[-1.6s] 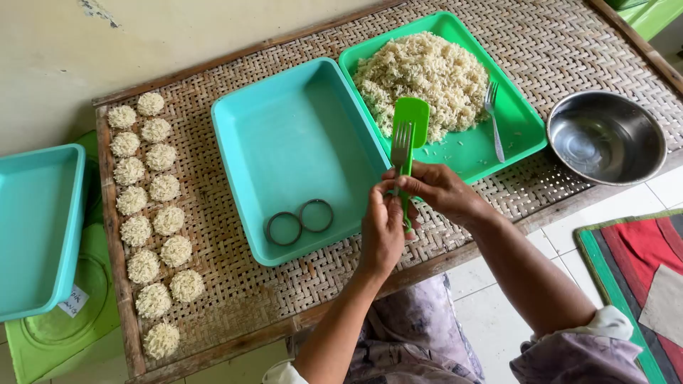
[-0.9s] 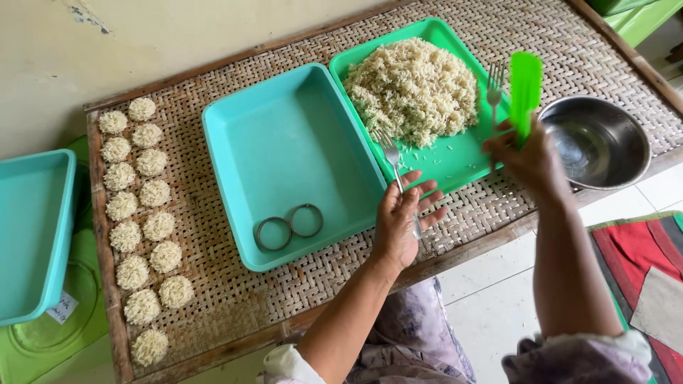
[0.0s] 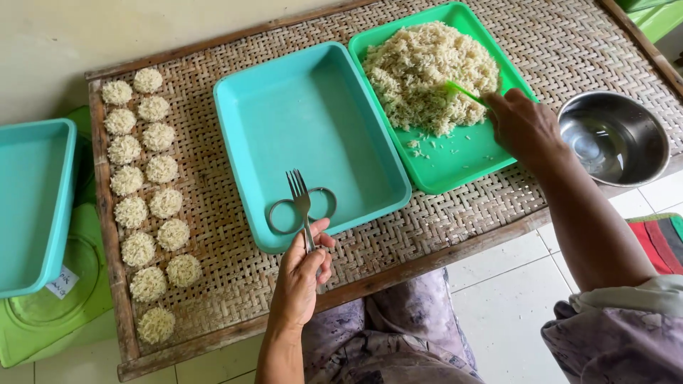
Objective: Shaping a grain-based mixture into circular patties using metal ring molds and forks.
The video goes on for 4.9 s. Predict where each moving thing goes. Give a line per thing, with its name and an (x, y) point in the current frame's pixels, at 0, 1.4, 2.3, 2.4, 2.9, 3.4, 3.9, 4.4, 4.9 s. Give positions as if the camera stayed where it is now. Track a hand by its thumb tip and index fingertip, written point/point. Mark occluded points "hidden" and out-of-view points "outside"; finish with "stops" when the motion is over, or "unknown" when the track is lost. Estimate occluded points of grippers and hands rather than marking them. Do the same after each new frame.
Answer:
green plastic spatula: (478, 100) (466, 125) (475, 146) (468, 143) (448, 146) (452, 158) (465, 175) (454, 145) (309, 191)
metal fork: (306, 222) (263, 217) (253, 228) (258, 228) (240, 228) (243, 232) (242, 230) (236, 237) (212, 244)
metal fork: hidden (270, 224) (260, 230) (266, 226) (255, 227) (257, 228) (256, 229) (229, 240) (191, 255)
small clump of sticky rice: hidden hidden (428, 160) (420, 162) (418, 166) (420, 171) (433, 186) (425, 147) (289, 206)
left hand: (323, 253)/(327, 221) (276, 247)/(290, 234) (268, 257)/(274, 241) (277, 260)/(276, 241) (256, 260)/(266, 249) (262, 264)/(263, 250) (261, 262)/(264, 249) (256, 267)/(255, 259) (227, 270)/(241, 262)
right hand: (489, 108)/(484, 96) (478, 130)/(467, 125) (488, 152)/(476, 132) (480, 148)/(467, 130) (456, 151)/(443, 134) (464, 169)/(449, 148) (474, 179)/(458, 168) (468, 159)/(454, 137) (323, 198)/(304, 181)

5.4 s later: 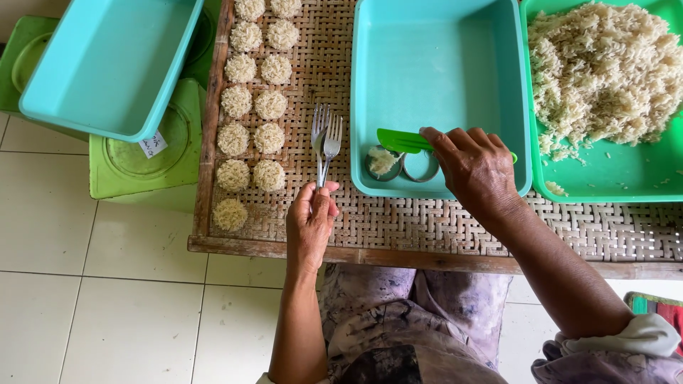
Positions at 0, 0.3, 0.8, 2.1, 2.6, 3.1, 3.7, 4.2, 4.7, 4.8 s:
green plastic spatula: (422, 142) (419, 151) (669, 113) (608, 158) (586, 134) (627, 132) (537, 145) (460, 142) (629, 124) (622, 139)
metal fork: (319, 158) (322, 159) (335, 154) (360, 164) (357, 165) (360, 164) (348, 164) (332, 166) (350, 169) (365, 167)
metal fork: (327, 165) (330, 164) (343, 162) (367, 172) (364, 174) (367, 172) (354, 173) (340, 174) (361, 171) (379, 171)
clump of sticky rice: hidden hidden hidden hidden (549, 113) (591, 109) (490, 142) (423, 155) (426, 164) (426, 164)
left hand: (323, 191)/(337, 188) (327, 191)/(339, 187) (340, 190)/(349, 184) (361, 199)/(370, 194) (358, 201)/(367, 196) (360, 199)/(371, 193) (348, 203)/(360, 198) (329, 201)/(344, 196) (364, 205)/(371, 189) (378, 205)/(387, 193)
right hand: (439, 148)/(427, 134) (435, 155)/(424, 139) (663, 130)/(677, 100) (605, 165)/(608, 148) (578, 149)/(581, 121) (619, 155)/(629, 124) (543, 165)/(534, 130) (479, 146)/(466, 130) (627, 145)/(639, 115) (619, 156)/(646, 120)

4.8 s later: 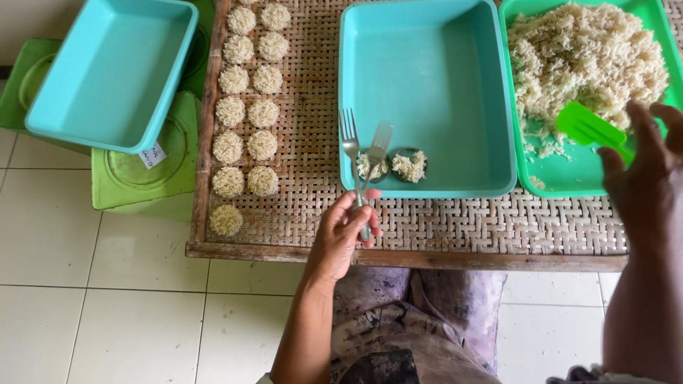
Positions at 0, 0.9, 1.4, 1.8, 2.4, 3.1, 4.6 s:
metal fork: (355, 171) (364, 167) (360, 185) (371, 180) (363, 182) (380, 181) (381, 180)
metal fork: (368, 174) (488, 158) (472, 162) (461, 176) (458, 166) (457, 171) (466, 171)
left hand: (368, 207)/(378, 194) (337, 189)/(341, 176) (340, 202)/(337, 192) (355, 192)/(355, 183) (347, 192)/(347, 185) (361, 194)/(361, 186) (364, 190)/(364, 183)
right hand: (604, 149)/(627, 113) (513, 176)/(496, 152) (495, 171)/(490, 167) (484, 192)/(480, 178) (474, 161)/(470, 166) (475, 166)/(470, 169) (485, 166)/(479, 170)

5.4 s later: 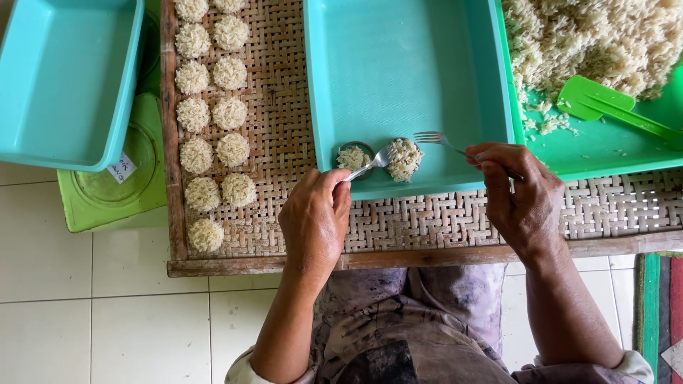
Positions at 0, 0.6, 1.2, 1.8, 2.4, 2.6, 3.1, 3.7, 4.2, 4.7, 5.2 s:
metal fork: (361, 171) (366, 169) (365, 170) (357, 172) (351, 172) (350, 171) (359, 180) (353, 175) (350, 181) (361, 184) (366, 183)
metal fork: (467, 155) (453, 159) (460, 153) (459, 152) (446, 156) (449, 155) (470, 164) (444, 158) (455, 168) (471, 161) (453, 165)
left hand: (345, 184)/(345, 175) (347, 183)/(349, 172) (343, 181)/(346, 171) (340, 186)/(338, 174) (334, 189)/(332, 177) (334, 188)/(332, 176) (340, 196)/(338, 184) (336, 191)/(333, 180) (331, 199)/(329, 187) (343, 200)/(340, 189) (347, 198)/(345, 187)
right hand: (487, 153)/(480, 157) (476, 158)/(468, 164) (482, 146)/(476, 152) (483, 149)/(484, 149) (468, 152)/(465, 149) (471, 153)/(468, 149) (493, 155)/(492, 156) (460, 161)/(460, 156) (478, 165)/(481, 162) (499, 155)/(500, 156) (468, 163)/(469, 164)

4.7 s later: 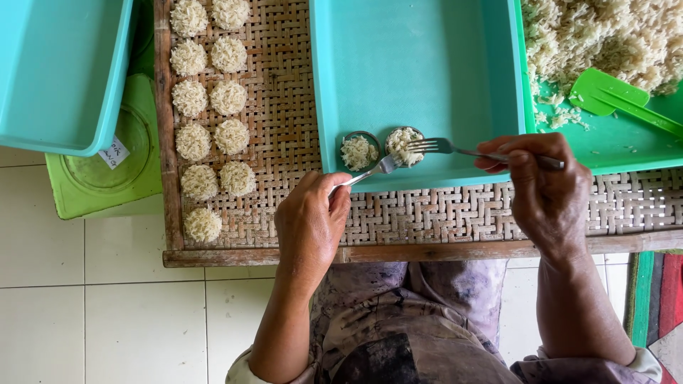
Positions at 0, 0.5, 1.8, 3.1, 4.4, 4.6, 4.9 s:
metal fork: (365, 175) (369, 174) (360, 170) (382, 166) (360, 175) stops
metal fork: (480, 154) (461, 157) (458, 168) (479, 164) (452, 159) (462, 160) (467, 160)
left hand: (345, 191)/(343, 180) (350, 189)/(348, 178) (341, 187)/(340, 175) (365, 182)/(363, 171) (341, 189)/(342, 181) stops
right hand: (510, 148)/(512, 148) (477, 155)/(479, 156) (476, 165)/(480, 167) (501, 165)/(502, 166) (478, 155)/(469, 163) (490, 162)/(489, 161) (490, 158)/(483, 156)

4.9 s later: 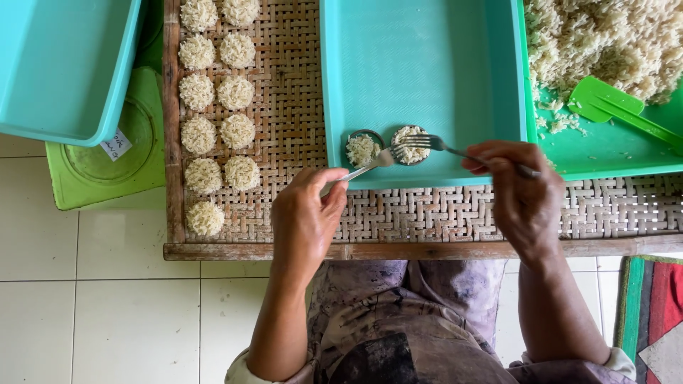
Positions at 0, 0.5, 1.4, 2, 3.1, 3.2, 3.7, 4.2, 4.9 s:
metal fork: (362, 170) (308, 166) (327, 162) (324, 167) (328, 161) (329, 160) (331, 161) stops
metal fork: (467, 157) (463, 146) (423, 141) (424, 128) (449, 130) (449, 131) (399, 137) (397, 141) (413, 145)
left hand: (343, 187)/(340, 174) (293, 188)/(289, 177) (310, 179)/(310, 168) (307, 185)/(304, 174) (313, 178)/(310, 169) (314, 177)/(312, 168) (310, 176)/(313, 166) (311, 175)/(313, 165) (317, 174)/(318, 163)
right hand: (491, 155)/(484, 153) (491, 150)/(490, 146) (443, 129)/(436, 135) (474, 127)/(478, 124) (485, 127)/(478, 121) (482, 129)/(476, 127) (418, 148)/(410, 150) (418, 155)/(406, 157) (442, 151)/(427, 156)

